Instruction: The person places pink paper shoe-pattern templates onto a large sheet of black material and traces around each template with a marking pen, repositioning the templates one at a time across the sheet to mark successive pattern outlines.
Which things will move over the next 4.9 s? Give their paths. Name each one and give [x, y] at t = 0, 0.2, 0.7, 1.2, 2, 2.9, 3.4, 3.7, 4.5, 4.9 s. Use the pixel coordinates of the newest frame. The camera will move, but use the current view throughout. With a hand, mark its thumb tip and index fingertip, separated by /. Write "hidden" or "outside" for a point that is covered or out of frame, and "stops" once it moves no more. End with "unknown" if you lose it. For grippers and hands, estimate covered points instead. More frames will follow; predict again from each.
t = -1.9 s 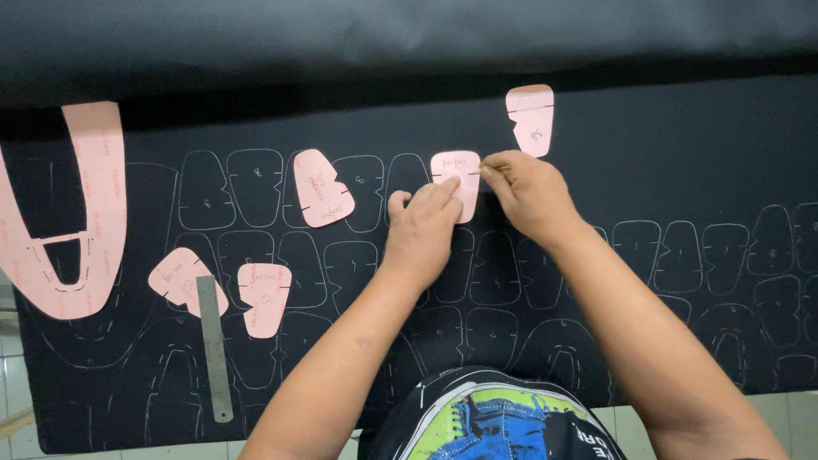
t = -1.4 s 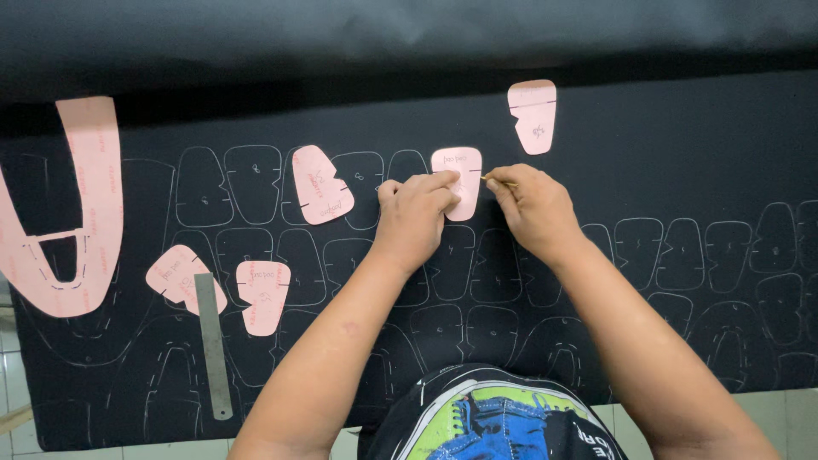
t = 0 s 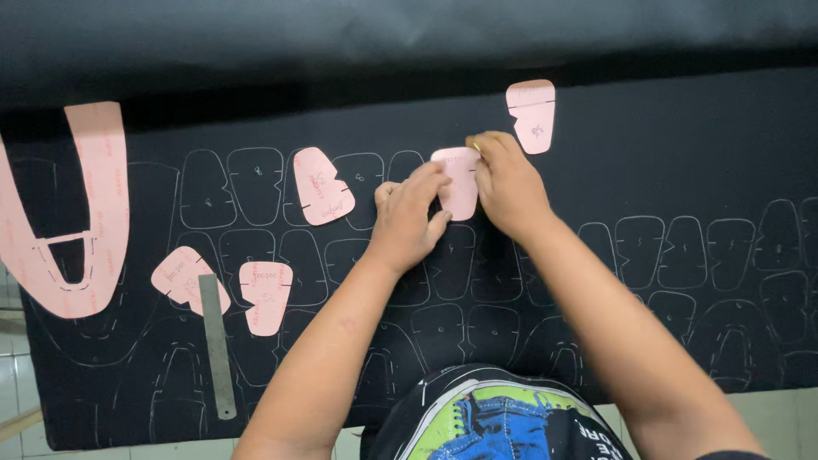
pink tapered paper template: [456, 183] [466, 186] [526, 201] [522, 194] [521, 195] [513, 191] [504, 185] [504, 185] [516, 182] [519, 188]
thin gold marking pen: [477, 147] [487, 148] [566, 205] [566, 193] [562, 193] hidden hidden hidden [538, 173] [554, 198]
left hand: [447, 219]/[447, 183] [452, 222]/[445, 179] [496, 232]/[490, 204] [499, 233]/[498, 212] [498, 232]/[495, 213] [519, 253]/[498, 204] [516, 245]/[503, 230] [520, 248]/[499, 205] [517, 227]/[516, 213] [502, 216]/[516, 210]
right hand: [474, 160]/[469, 148] [475, 164]/[474, 149] [540, 218]/[552, 202] [536, 203]/[544, 196] [535, 204]/[542, 200] [539, 178]/[532, 179] [503, 197]/[505, 201] [504, 192]/[503, 194] [546, 171]/[546, 170] [551, 199]/[552, 194]

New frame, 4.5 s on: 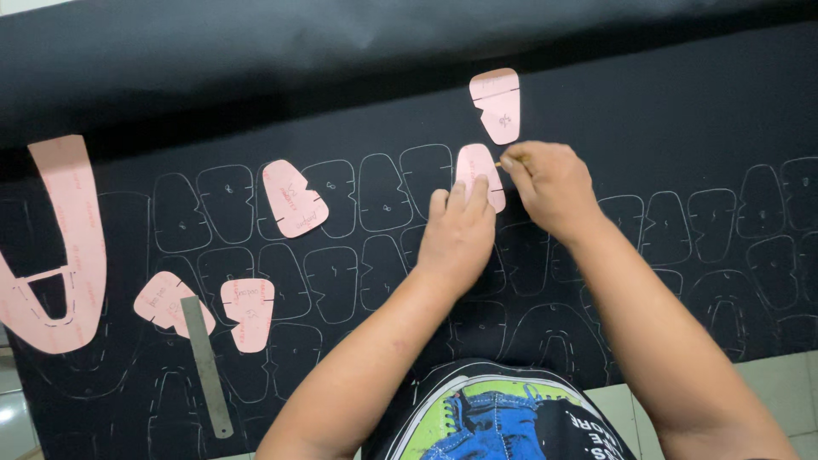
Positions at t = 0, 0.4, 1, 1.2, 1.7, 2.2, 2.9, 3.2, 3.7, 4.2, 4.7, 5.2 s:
pink tapered paper template: [478, 175] [483, 180] [484, 183] [482, 182] [482, 182] [477, 183] [585, 185] [555, 172] [537, 164] [538, 164] [535, 162] [524, 157]
thin gold marking pen: [500, 164] [518, 187] [520, 193] [525, 197] [504, 217] [558, 206] [635, 190] [603, 159] [577, 144] [572, 145] [566, 129] hidden
pink notched paper template: [496, 105] [496, 105] [496, 105] [496, 105] [496, 105] [496, 105] [490, 90] [468, 77] stops
left hand: [484, 220]/[483, 206] [469, 210]/[482, 203] [465, 210]/[473, 206] [460, 208]/[474, 205] [453, 204]/[472, 205] [450, 207]/[460, 182] [518, 169]/[533, 133] [513, 181]/[514, 142] [499, 183]/[513, 154] [524, 189]/[516, 154] [546, 212]/[542, 183] [541, 224]/[527, 216]
right hand: [506, 160]/[507, 160] [515, 188]/[516, 183] [519, 195]/[519, 191] [521, 198]/[519, 194] [505, 224]/[507, 216] [502, 197]/[497, 193] [604, 187]/[610, 170] [578, 171]/[583, 138] [557, 161]/[559, 131] [555, 160]/[558, 132] [575, 138]/[568, 135] [523, 178]/[528, 183]

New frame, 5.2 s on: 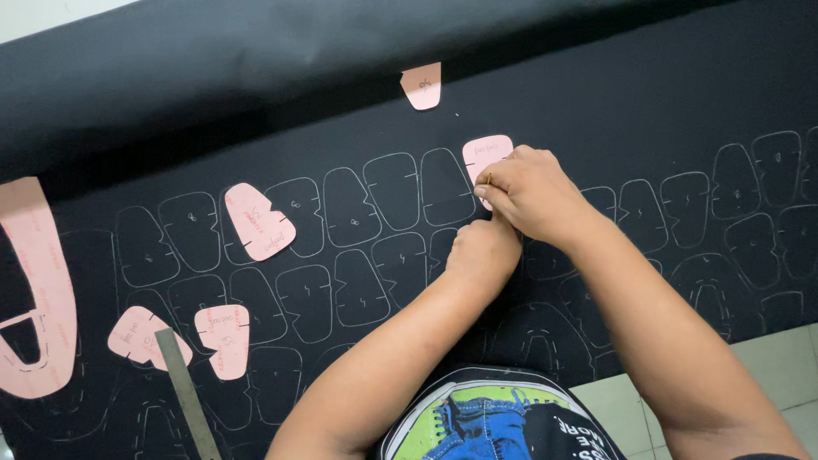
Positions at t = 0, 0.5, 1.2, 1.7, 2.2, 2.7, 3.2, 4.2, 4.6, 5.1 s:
pink tapered paper template: [486, 162] [478, 166] [487, 168] [488, 166] [492, 168] [491, 168] [490, 167] [548, 176] [655, 169] [637, 165]
thin gold marking pen: hidden hidden [490, 128] [520, 154] [532, 165] [529, 178] [492, 206] [590, 126] [707, 166] [687, 145]
left hand: [508, 230]/[495, 222] [512, 220]/[486, 187] [502, 216]/[501, 189] [498, 218]/[502, 185] [480, 195]/[493, 186] [478, 192]/[491, 190] [481, 195]/[488, 192] [519, 209]/[516, 172] [568, 210]/[564, 181] [624, 208]/[616, 188]
right hand: [478, 190]/[484, 193] [479, 155]/[479, 154] [492, 125]/[491, 124] [522, 151]/[521, 149] [528, 165]/[527, 161] [527, 180]/[527, 175] [491, 213]/[493, 205] [574, 155]/[569, 144] [675, 181]/[682, 160] [658, 166]/[658, 164]

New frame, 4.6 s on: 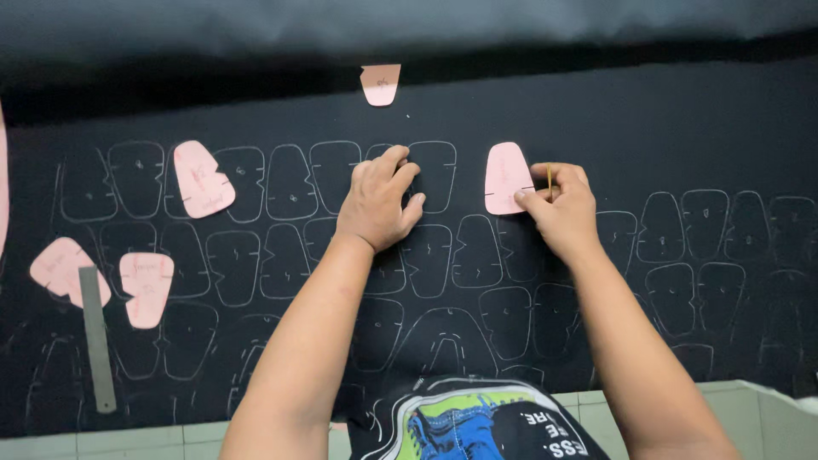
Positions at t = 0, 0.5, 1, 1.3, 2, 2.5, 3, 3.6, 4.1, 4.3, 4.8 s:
pink tapered paper template: [507, 179] [498, 175] [501, 170] [500, 170] [499, 170] [504, 170] [489, 166] [489, 168] [501, 164] [503, 165] [506, 169]
thin gold marking pen: [550, 183] [541, 164] [541, 162] [540, 160] [538, 162] [541, 146] hidden hidden hidden [523, 130] [542, 181]
left hand: [419, 201]/[416, 172] [477, 211]/[470, 190] [481, 205]/[478, 187] [483, 205]/[479, 188] [481, 205]/[478, 188] [491, 208]/[492, 202] [514, 223]/[500, 221] [513, 219]/[495, 191] [517, 207]/[510, 183] [513, 208]/[509, 186] [497, 203]/[505, 193]
right hand: [521, 192]/[532, 175] [514, 178]/[518, 178] [518, 171]/[520, 174] [515, 172]/[519, 173] [515, 171]/[518, 172] [525, 152]/[532, 157] [483, 177]/[482, 178] [487, 166]/[488, 168] [504, 127]/[504, 124] [521, 129]/[521, 128] [535, 182]/[534, 178]

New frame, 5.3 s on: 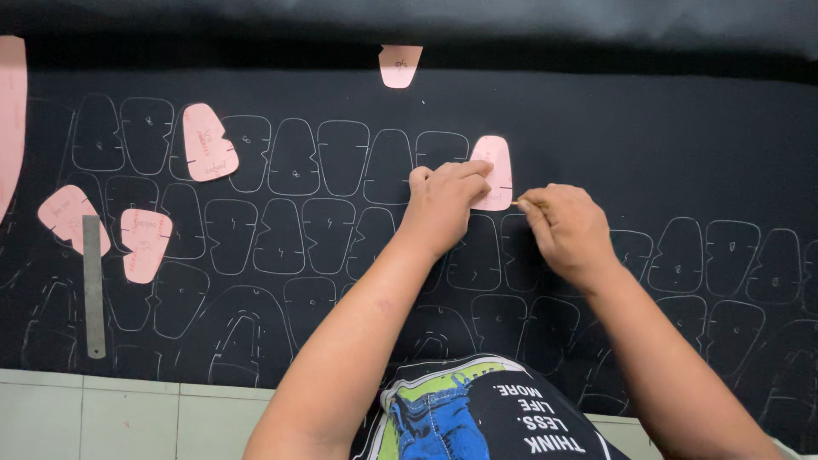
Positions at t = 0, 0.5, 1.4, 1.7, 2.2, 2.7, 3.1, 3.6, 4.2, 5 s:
pink tapered paper template: [492, 172] [491, 168] [571, 138] [557, 171] [553, 170] [552, 170] [553, 170] [549, 169] [532, 163] [540, 161]
thin gold marking pen: [518, 202] [470, 210] [569, 193] [600, 188] [597, 182] [596, 181] [594, 181] [599, 146] hidden hidden
left hand: [467, 194]/[482, 195] [472, 192]/[484, 190] [483, 205]/[484, 168] [528, 209]/[523, 160] [532, 204]/[529, 158] [530, 203]/[529, 156] [532, 203]/[531, 156] [542, 214]/[539, 189] [545, 226]/[533, 211] [552, 217]/[550, 194]
right hand: [522, 204]/[525, 202] [474, 212]/[475, 205] [586, 159]/[587, 156] [567, 193]/[580, 177] [565, 182]/[572, 182] [564, 181]/[572, 183] [564, 180]/[572, 183] [586, 150]/[582, 151] [528, 164]/[537, 174] [542, 122]/[542, 123]

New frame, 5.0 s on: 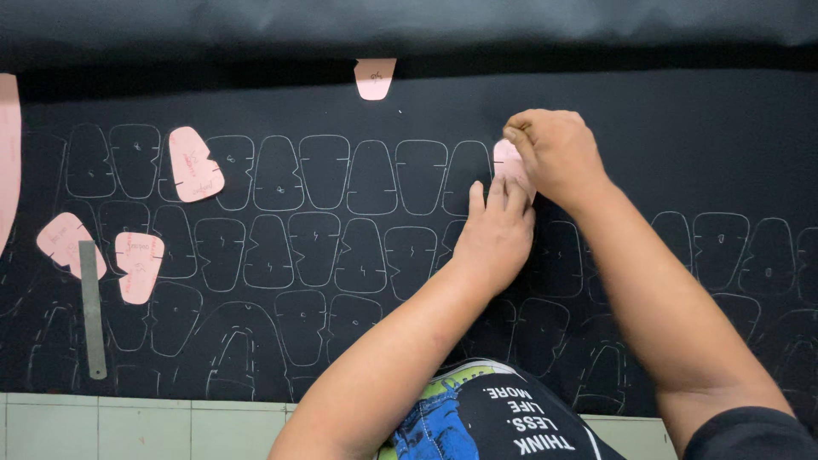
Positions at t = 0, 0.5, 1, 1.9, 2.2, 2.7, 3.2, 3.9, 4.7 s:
pink tapered paper template: [510, 167] [519, 170] [521, 173] [523, 171] [521, 176] [603, 147] [588, 179] [586, 177] [577, 168]
thin gold marking pen: hidden [560, 157] [558, 165] [517, 208] [547, 204] [596, 197] [642, 191] [635, 190] hidden
left hand: [525, 222]/[523, 199] [517, 225]/[521, 192] [503, 208]/[515, 198] [497, 200]/[516, 196] [506, 211]/[512, 196] [516, 211]/[521, 170] [560, 216]/[562, 192] [559, 211]/[563, 191] [579, 240]/[569, 216]
right hand: [506, 130]/[507, 130] [557, 153]/[556, 154] [559, 161]/[559, 162] [511, 213]/[514, 207] [542, 169]/[540, 161] [641, 162]/[638, 160] [603, 196]/[608, 191] [600, 193]/[605, 189] [568, 184]/[571, 187]

